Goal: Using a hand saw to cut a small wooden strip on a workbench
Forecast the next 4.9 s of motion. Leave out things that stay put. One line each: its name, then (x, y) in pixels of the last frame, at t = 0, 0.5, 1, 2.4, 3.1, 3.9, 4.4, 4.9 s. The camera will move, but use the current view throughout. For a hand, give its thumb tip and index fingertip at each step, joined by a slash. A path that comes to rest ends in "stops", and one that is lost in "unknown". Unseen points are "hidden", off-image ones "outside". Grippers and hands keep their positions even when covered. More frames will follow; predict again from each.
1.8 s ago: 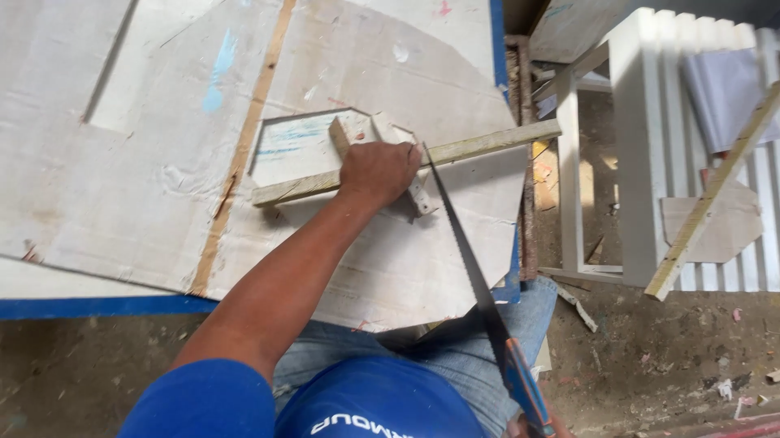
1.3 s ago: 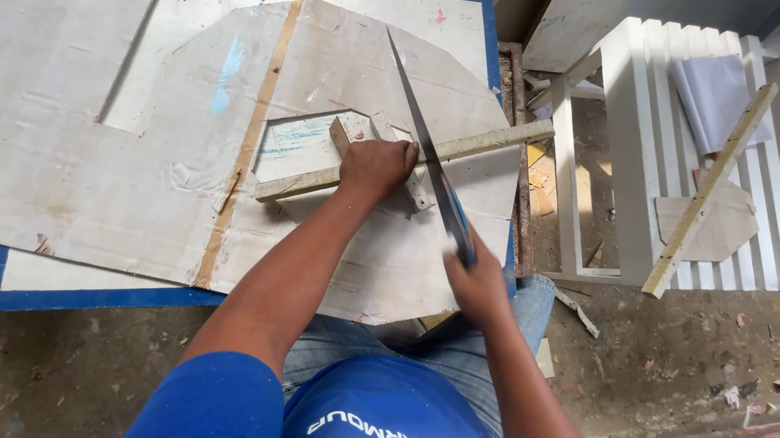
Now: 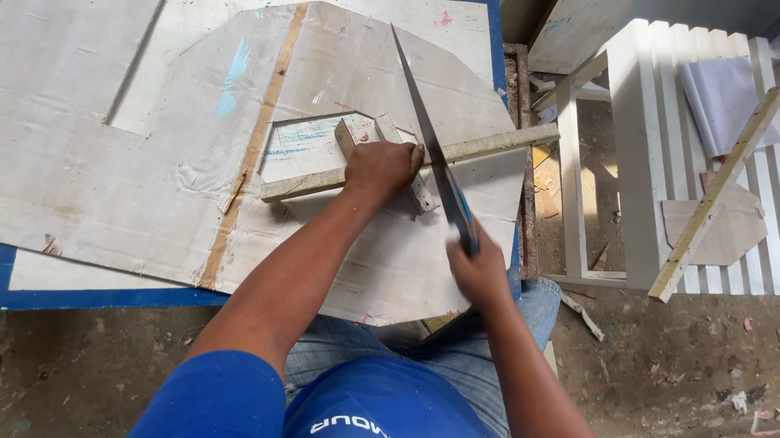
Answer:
hand saw with blue and black handle: (439, 165) (445, 190) (452, 214) (442, 176) (436, 166) (445, 190) (438, 167) (478, 295)

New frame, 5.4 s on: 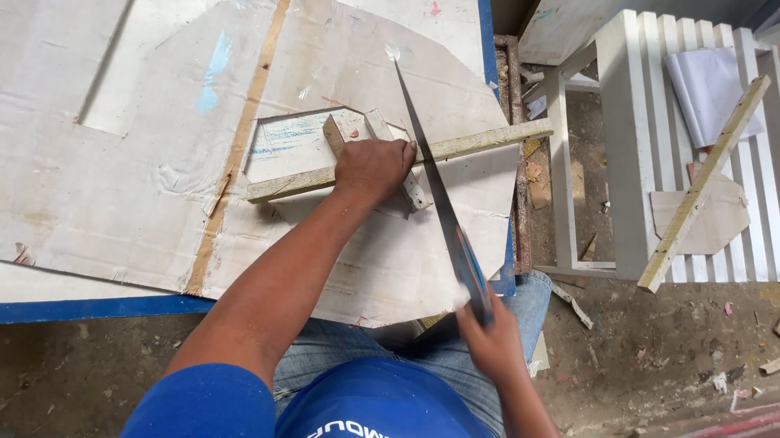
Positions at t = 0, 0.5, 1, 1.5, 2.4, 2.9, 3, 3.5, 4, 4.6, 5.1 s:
hand saw with blue and black handle: (445, 212) (431, 163) (474, 290) (445, 211) (473, 300) (434, 174) (448, 225) (429, 164) (470, 287) (465, 288) (427, 159)
right hand: (460, 312)/(459, 300) (447, 250)/(459, 221) (488, 391)/(494, 391) (461, 310)/(460, 304) (486, 396)/(496, 379) (446, 264)/(445, 256) (461, 323)/(463, 321) (444, 252)/(458, 222) (475, 366)/(484, 350) (479, 377)/(486, 364) (441, 242)/(440, 217)

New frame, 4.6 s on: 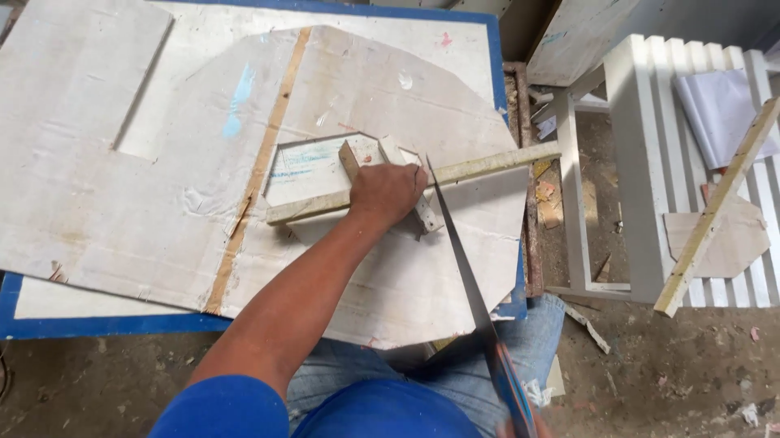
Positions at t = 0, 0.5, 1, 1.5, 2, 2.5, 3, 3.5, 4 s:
hand saw with blue and black handle: (479, 309) (442, 182) (462, 247) (482, 313) (439, 171) (462, 247) (481, 310) (442, 187) (463, 256)
right hand: (493, 402)/(500, 389) (455, 263)/(455, 238) (477, 337)/(479, 319) (493, 408)/(504, 389) (454, 255)/(452, 234) (479, 340)/(484, 326) (493, 402)/(510, 373) (455, 266)/(455, 243) (479, 349)/(479, 332)

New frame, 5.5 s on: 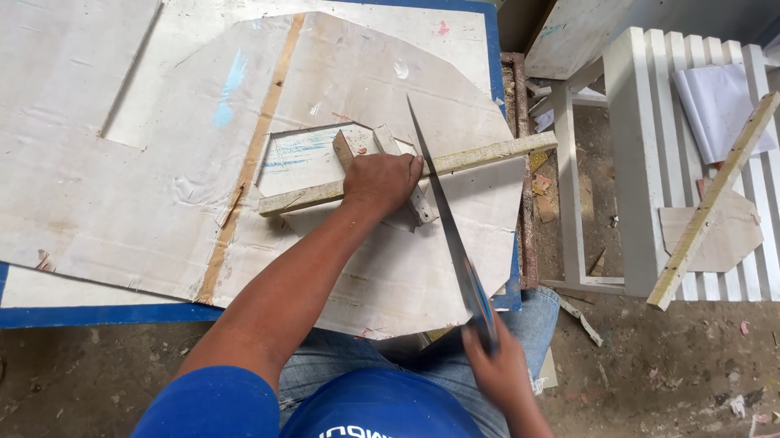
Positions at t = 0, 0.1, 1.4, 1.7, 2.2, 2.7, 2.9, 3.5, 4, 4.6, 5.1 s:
hand saw with blue and black handle: (455, 241) (434, 176) (466, 283) (435, 169) (455, 249) (469, 289) (472, 295) (476, 308) (434, 185) (437, 175) (469, 293)
right hand: (468, 335)/(478, 303) (450, 261)/(460, 230) (478, 378)/(494, 365) (446, 251)/(458, 221) (471, 345)/(482, 314) (479, 357)/(489, 333) (468, 339)/(482, 316) (470, 364)/(488, 337) (448, 265)/(459, 236) (447, 258)/(450, 233) (464, 361)/(485, 327)

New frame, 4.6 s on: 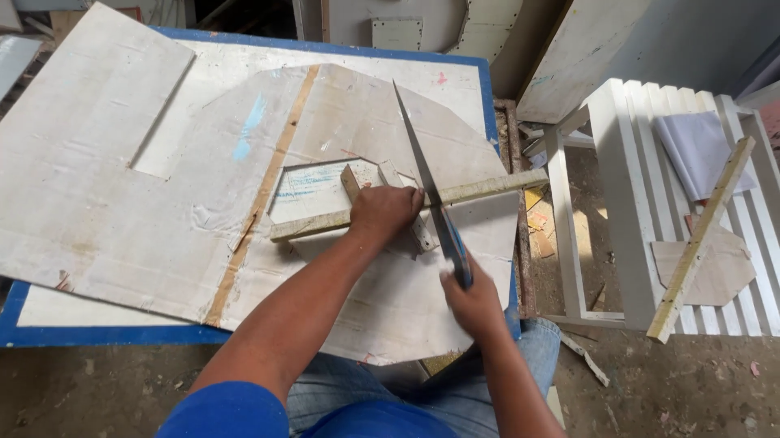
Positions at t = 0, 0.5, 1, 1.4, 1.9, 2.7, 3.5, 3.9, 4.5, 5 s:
hand saw with blue and black handle: (436, 206) (469, 320) (455, 265) (450, 251) (468, 325) (468, 327) (470, 319) (441, 230) (434, 196) (465, 305)
right hand: (447, 283)/(449, 260) (465, 389)/(485, 355) (471, 356)/(474, 339) (462, 338)/(460, 326) (498, 391)/(506, 386) (485, 429)/(498, 386) (488, 423)/(505, 393) (455, 305)/(464, 272) (446, 270)/(444, 242) (480, 395)/(492, 374)

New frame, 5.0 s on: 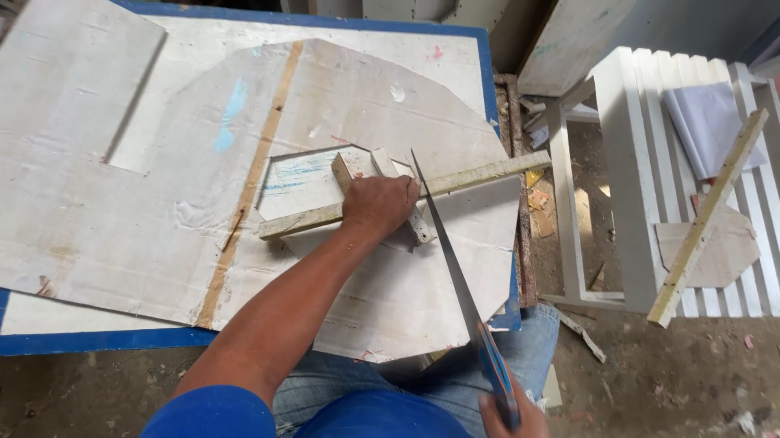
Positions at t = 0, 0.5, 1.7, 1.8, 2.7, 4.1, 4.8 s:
hand saw with blue and black handle: (464, 294) (449, 252) (429, 190) (427, 186) (454, 257) (440, 224) (433, 198)
right hand: (479, 386)/(492, 364) (464, 349)/(473, 313) (444, 270)/(455, 240) (443, 268)/(454, 235) (471, 353)/(475, 325) (457, 308)/(455, 295) (452, 282)/(458, 255)

